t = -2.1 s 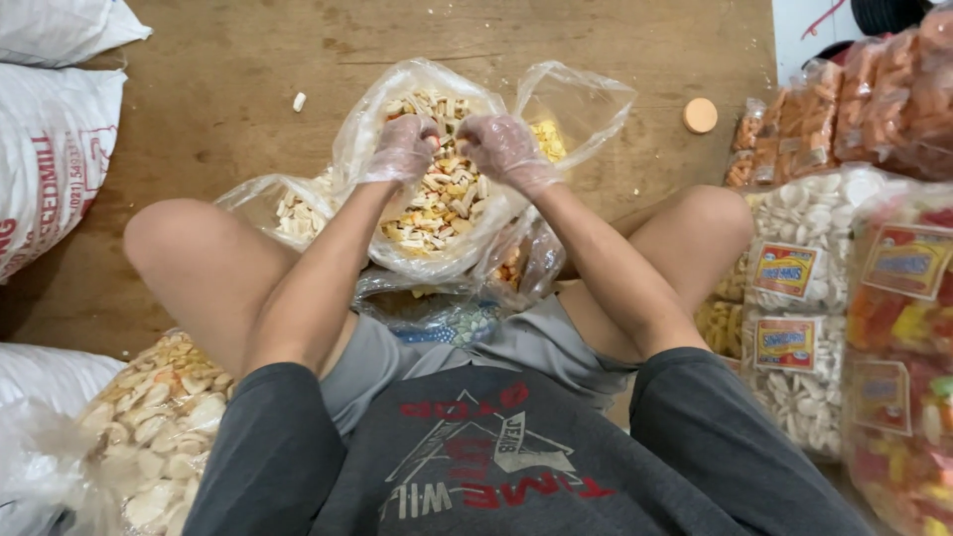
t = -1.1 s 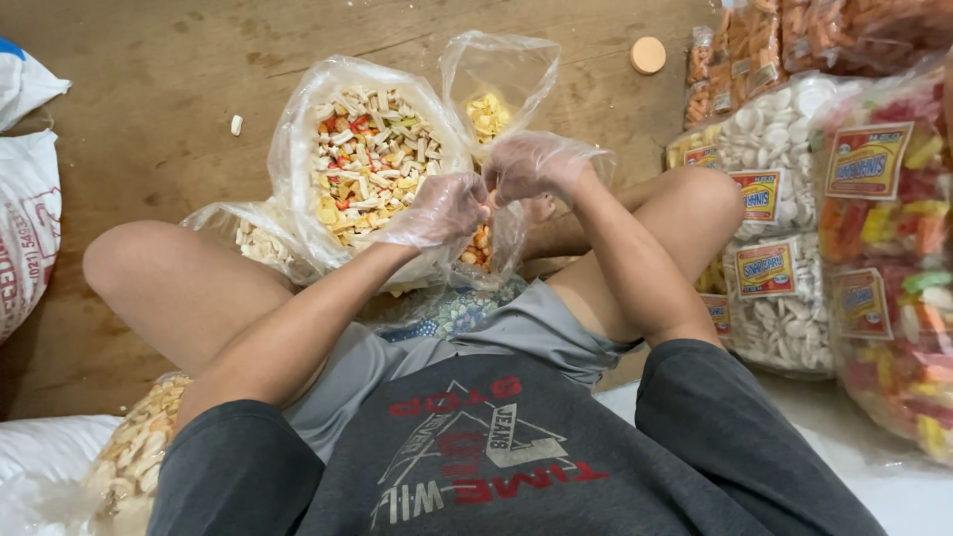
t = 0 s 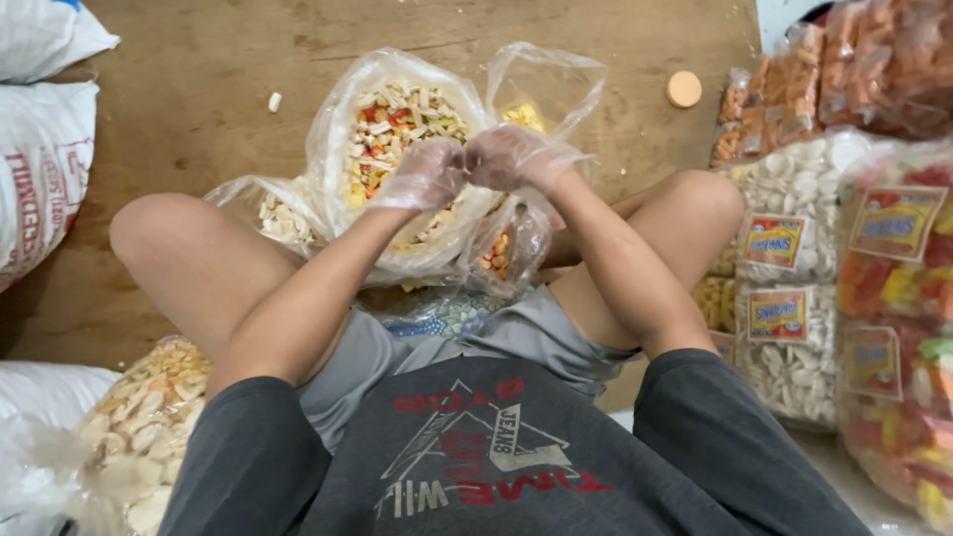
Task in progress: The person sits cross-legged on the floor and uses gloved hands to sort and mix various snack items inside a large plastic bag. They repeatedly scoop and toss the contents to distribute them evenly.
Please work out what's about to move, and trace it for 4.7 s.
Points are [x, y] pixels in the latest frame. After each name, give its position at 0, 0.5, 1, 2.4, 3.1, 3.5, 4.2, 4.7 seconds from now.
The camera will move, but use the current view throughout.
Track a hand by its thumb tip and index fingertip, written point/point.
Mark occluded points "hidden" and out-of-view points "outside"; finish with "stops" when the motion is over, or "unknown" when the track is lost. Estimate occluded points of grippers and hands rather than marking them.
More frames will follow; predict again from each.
handful of orange snack pieces: hidden hidden hidden hidden [455, 132] [496, 189] [510, 234] [502, 226]
left hand: [467, 189]/[466, 183] [392, 145]/[388, 136] [387, 137]/[381, 126] [401, 138]/[401, 142] [439, 143]/[442, 145] [491, 185]/[489, 201] [506, 245]/[507, 233] [509, 243]/[503, 237]
right hand: [471, 191]/[472, 188] [408, 157]/[406, 150] [412, 165]/[400, 144] [416, 141]/[410, 139] [457, 128]/[462, 131] [503, 193]/[508, 190] [516, 242]/[519, 233] [515, 235]/[512, 220]

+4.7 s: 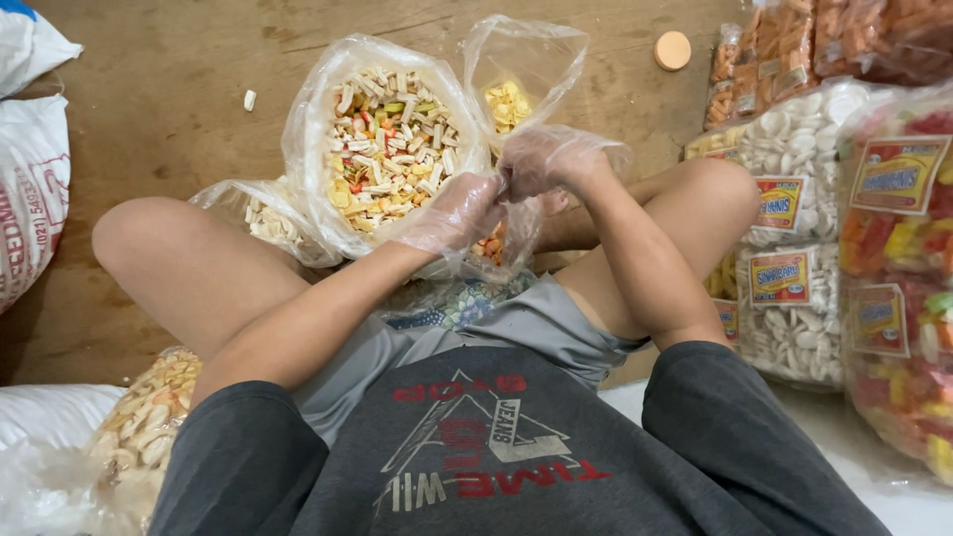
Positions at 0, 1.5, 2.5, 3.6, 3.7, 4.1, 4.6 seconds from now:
left hand: [509, 216]/[502, 210] [380, 127]/[368, 138] [376, 159]/[372, 151] [365, 124]/[371, 119] [367, 126]/[370, 118] [380, 153]/[384, 155] [367, 135]/[377, 137]
right hand: [514, 207]/[510, 191] [402, 147]/[397, 135] [392, 141]/[393, 146] [396, 136]/[398, 132] [397, 130]/[394, 128] [399, 118]/[393, 124] [398, 122]/[394, 127]

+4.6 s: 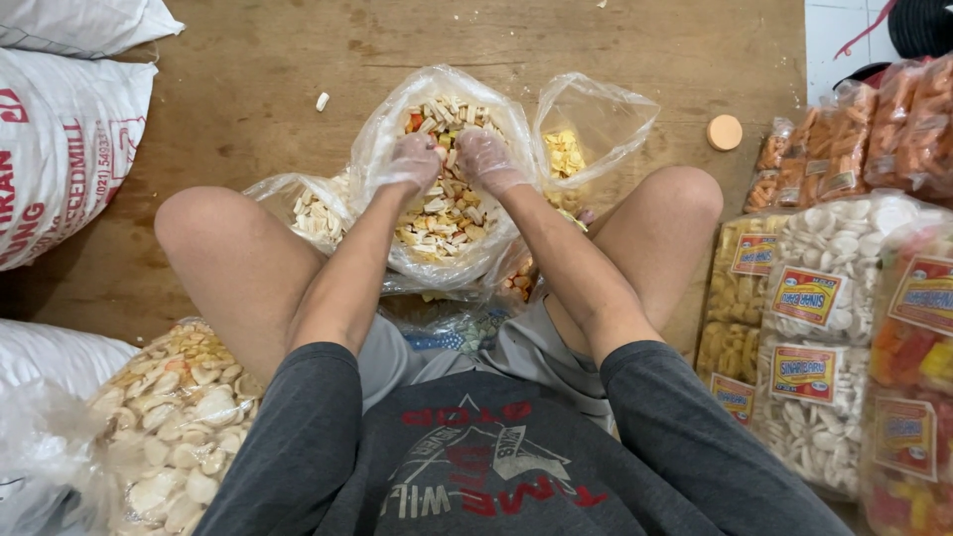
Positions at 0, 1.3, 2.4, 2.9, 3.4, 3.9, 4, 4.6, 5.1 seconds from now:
handful of orange snack pieces: [444, 150] [563, 243] [542, 269] hidden hidden hidden hidden hidden hidden
left hand: [436, 164]/[443, 167] [552, 248]/[535, 251] [531, 272]/[521, 276] [453, 217]/[456, 201] [441, 174]/[438, 174] [442, 173]/[437, 174] [438, 171]/[434, 170] [448, 163]/[446, 164] [456, 176]/[457, 172]
right hand: [464, 156]/[458, 159] [581, 255]/[578, 251] [548, 275]/[559, 273] [489, 212]/[484, 209] [465, 197]/[467, 201] [467, 200]/[470, 205] [468, 201]/[471, 207] [469, 206]/[460, 207] [472, 199]/[467, 204]

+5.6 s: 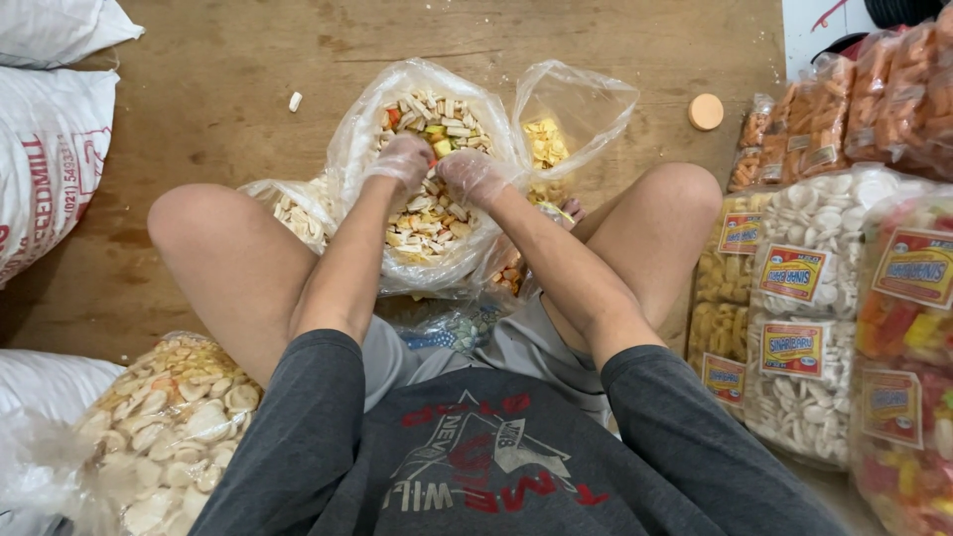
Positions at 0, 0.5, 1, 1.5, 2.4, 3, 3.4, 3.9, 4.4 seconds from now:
handful of red-orange snack pieces: [432, 162] [429, 146] [421, 147] [448, 155] [542, 267] [558, 286] [539, 272] hidden hidden
left hand: [426, 164]/[442, 167] [432, 152]/[436, 151] [425, 161]/[433, 156] [450, 161]/[445, 162] [536, 264]/[531, 269] [553, 293]/[552, 281] [545, 280]/[540, 267] [456, 212]/[460, 204] [415, 185]/[419, 174]
right hand: [461, 182]/[457, 187] [457, 175]/[458, 182] [453, 175]/[452, 172] [462, 177]/[464, 171] [565, 269]/[566, 261] [567, 286]/[566, 285] [550, 276]/[556, 276] [484, 211]/[483, 212] [442, 175]/[426, 162]

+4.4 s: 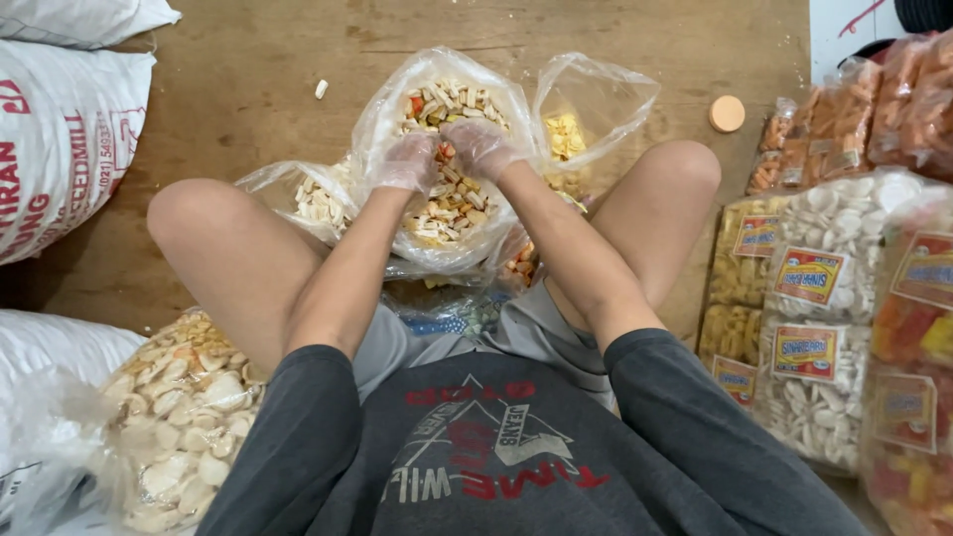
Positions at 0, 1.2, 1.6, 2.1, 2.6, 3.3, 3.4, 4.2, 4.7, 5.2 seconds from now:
handful of yellow-green snack pieces: hidden hidden [437, 133] [426, 153] [394, 233] [405, 324] [408, 324] [420, 337] stops
left hand: [436, 165]/[440, 155] [436, 171]/[443, 172] [432, 157]/[438, 152] [414, 146]/[418, 154] [394, 248]/[371, 250] [383, 284]/[383, 284] [385, 281]/[386, 281] [415, 240]/[422, 236] [436, 213]/[440, 208] [429, 213]/[436, 213]
right hand: [462, 157]/[446, 145] [469, 149]/[470, 155] [453, 144]/[449, 140] [428, 164]/[429, 155] [390, 246]/[404, 239] [403, 316]/[402, 310] [405, 315]/[407, 308] [450, 236]/[454, 233] [468, 224]/[453, 208] [466, 221]/[458, 203]

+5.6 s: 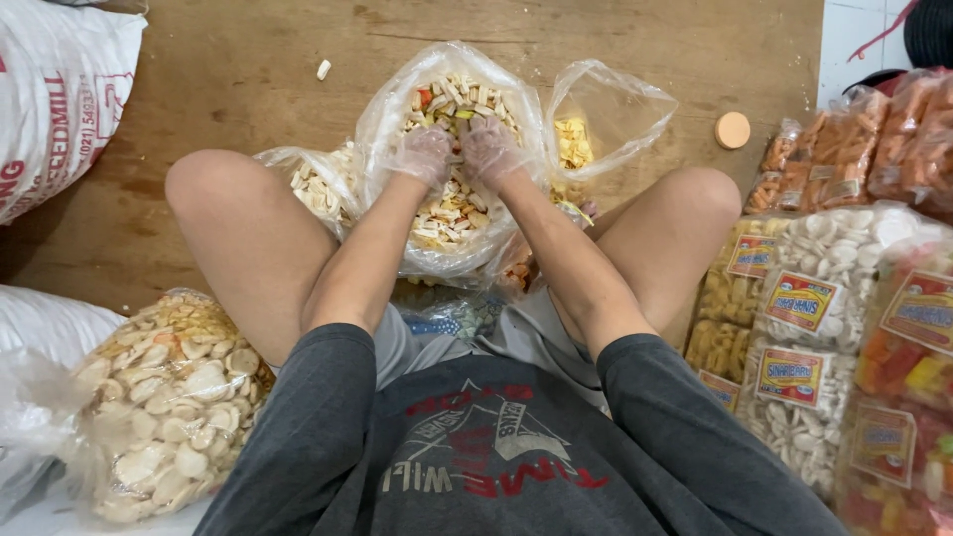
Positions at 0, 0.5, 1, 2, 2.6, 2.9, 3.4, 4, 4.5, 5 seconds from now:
handful of yellow-green snack pieces: hidden hidden hidden [455, 124] [448, 117] [441, 116] [419, 144] [409, 234] [405, 264] hidden
left hand: [439, 154]/[443, 157] [438, 159]/[439, 163] [435, 157]/[435, 159] [434, 147]/[441, 143] [442, 121]/[439, 135] [426, 124]/[433, 131] [441, 161]/[396, 164] [411, 273]/[395, 243] [406, 288]/[392, 267] [410, 278]/[404, 263]
right hand: [468, 162]/[464, 132] [466, 160]/[475, 144] [487, 145]/[489, 150] [453, 142]/[453, 126] [439, 119]/[450, 122] [434, 123]/[432, 119] [412, 158]/[427, 158] [409, 258]/[425, 246] [407, 285]/[427, 273] [416, 281]/[424, 276]

